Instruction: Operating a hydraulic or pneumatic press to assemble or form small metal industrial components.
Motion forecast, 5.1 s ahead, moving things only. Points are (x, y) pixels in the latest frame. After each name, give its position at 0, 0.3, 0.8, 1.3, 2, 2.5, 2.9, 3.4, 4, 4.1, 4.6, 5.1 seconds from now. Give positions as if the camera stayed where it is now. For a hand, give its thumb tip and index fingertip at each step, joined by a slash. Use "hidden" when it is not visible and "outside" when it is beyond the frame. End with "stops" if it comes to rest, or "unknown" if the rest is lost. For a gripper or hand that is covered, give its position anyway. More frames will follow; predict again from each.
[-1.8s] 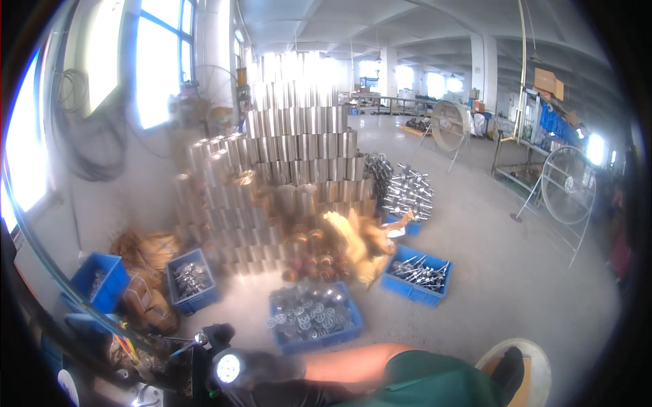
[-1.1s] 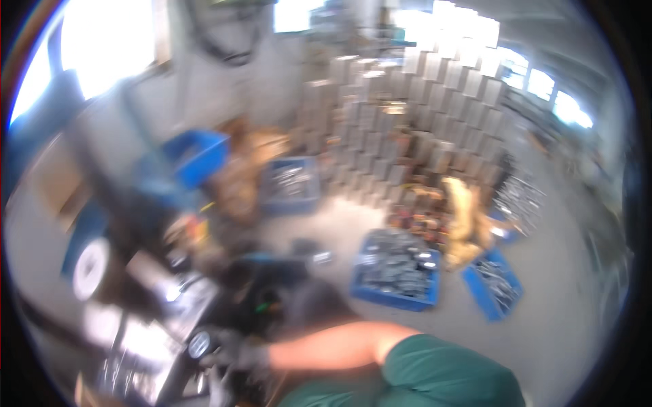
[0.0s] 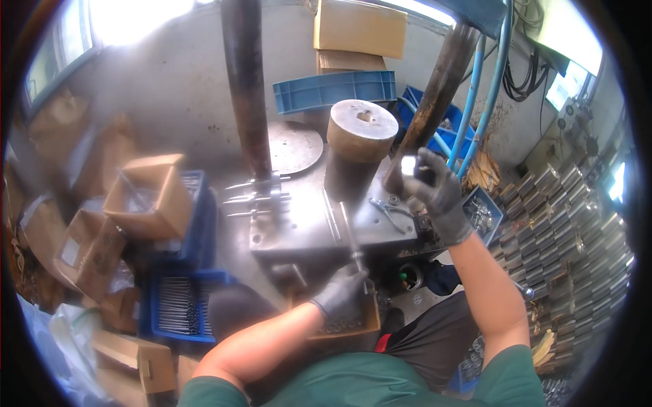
perforated metal disc: (410, 166) (382, 119) (367, 111) stops
steel sleeve tube: (348, 227) (349, 227) (351, 227) (345, 220) (308, 40) (357, 36) (359, 40) (365, 42) (367, 40) (367, 42) (364, 45) (371, 42)
steel shaft with collar: (362, 270) (362, 267) (362, 265) (356, 202) (339, 88) (350, 93) (355, 92) (360, 92) (361, 91) (360, 93) stops
blue press lever with knob: (463, 252) (463, 252) (463, 252) (464, 253) (477, 232) (474, 235) (458, 273) (460, 276) (461, 274) (461, 274) (473, 244) (466, 265)
left hand: (367, 272)/(366, 272) (367, 263)/(364, 259) (367, 264)/(362, 253) (357, 259)/(355, 239) (341, 82)/(335, 66) (357, 87)/(357, 76) (365, 89)/(362, 88) (367, 92)/(364, 94) (368, 90)/(363, 89) (368, 91)/(363, 90) (370, 90)/(357, 80) (362, 77)/(362, 80)
right hand: (404, 185)/(415, 154) (381, 135)/(387, 106) (370, 121)/(374, 105) (485, 281)/(480, 264) (508, 204)/(523, 179) (507, 210)/(515, 198) (469, 327)/(474, 321) (471, 326)/(479, 328) (474, 324)/(481, 326) (475, 324)/(481, 325) (514, 238)/(518, 234) (488, 307)/(489, 303)

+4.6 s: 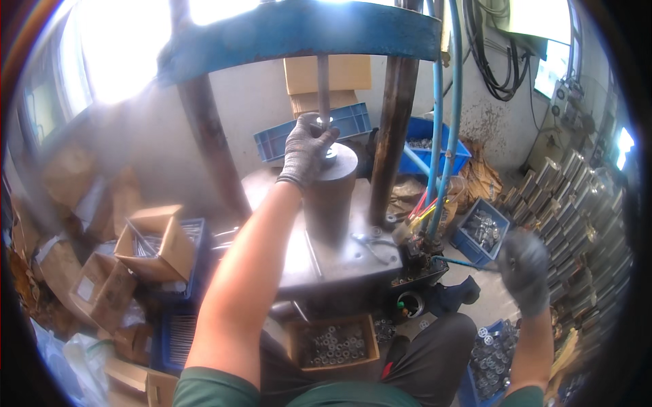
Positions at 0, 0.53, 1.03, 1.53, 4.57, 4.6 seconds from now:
blue press lever with knob: (468, 264) (465, 286) (461, 297) (465, 289) (482, 284) (482, 284)
left hand: (335, 128)/(323, 120) (322, 117)/(326, 119) (323, 118)/(327, 121) (325, 124)/(328, 128) (329, 282)/(341, 288) (329, 285)/(340, 290)
right hand: (506, 252)/(509, 247) (486, 329)/(487, 324) (470, 352)/(480, 350) (482, 337)/(486, 330) (391, 307)/(400, 297) (385, 302)/(391, 291)

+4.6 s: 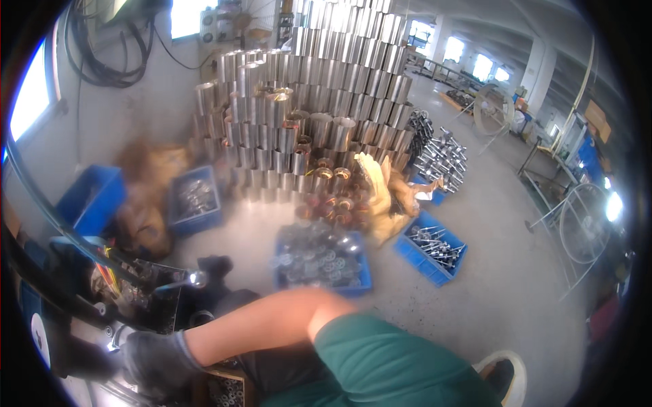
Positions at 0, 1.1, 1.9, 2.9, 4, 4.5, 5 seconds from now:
left hand: (145, 404)/(156, 394) outside outside (151, 404)/(135, 392) unknown
right hand: (154, 386)/(147, 374) (179, 378)/(168, 366) (191, 381)/(180, 371) (254, 387)/(251, 387) (183, 403)/(180, 397) (129, 370)/(125, 367) (131, 373)/(128, 371)

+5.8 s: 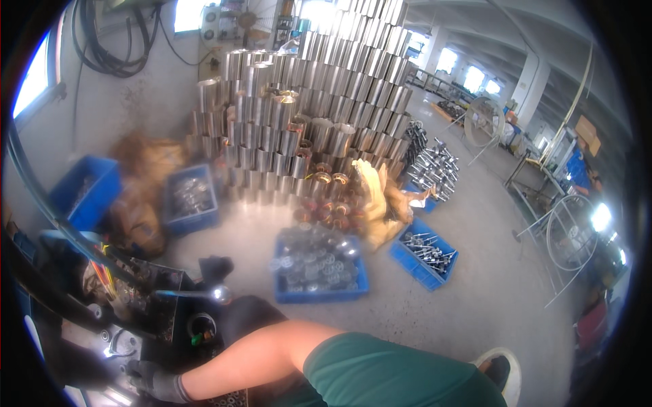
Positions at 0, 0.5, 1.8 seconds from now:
left hand: outside/(142, 399) (172, 406)/(167, 398) outside/(162, 402)
right hand: (133, 386)/(131, 384) (128, 385)/(121, 382) (157, 405)/(146, 399)

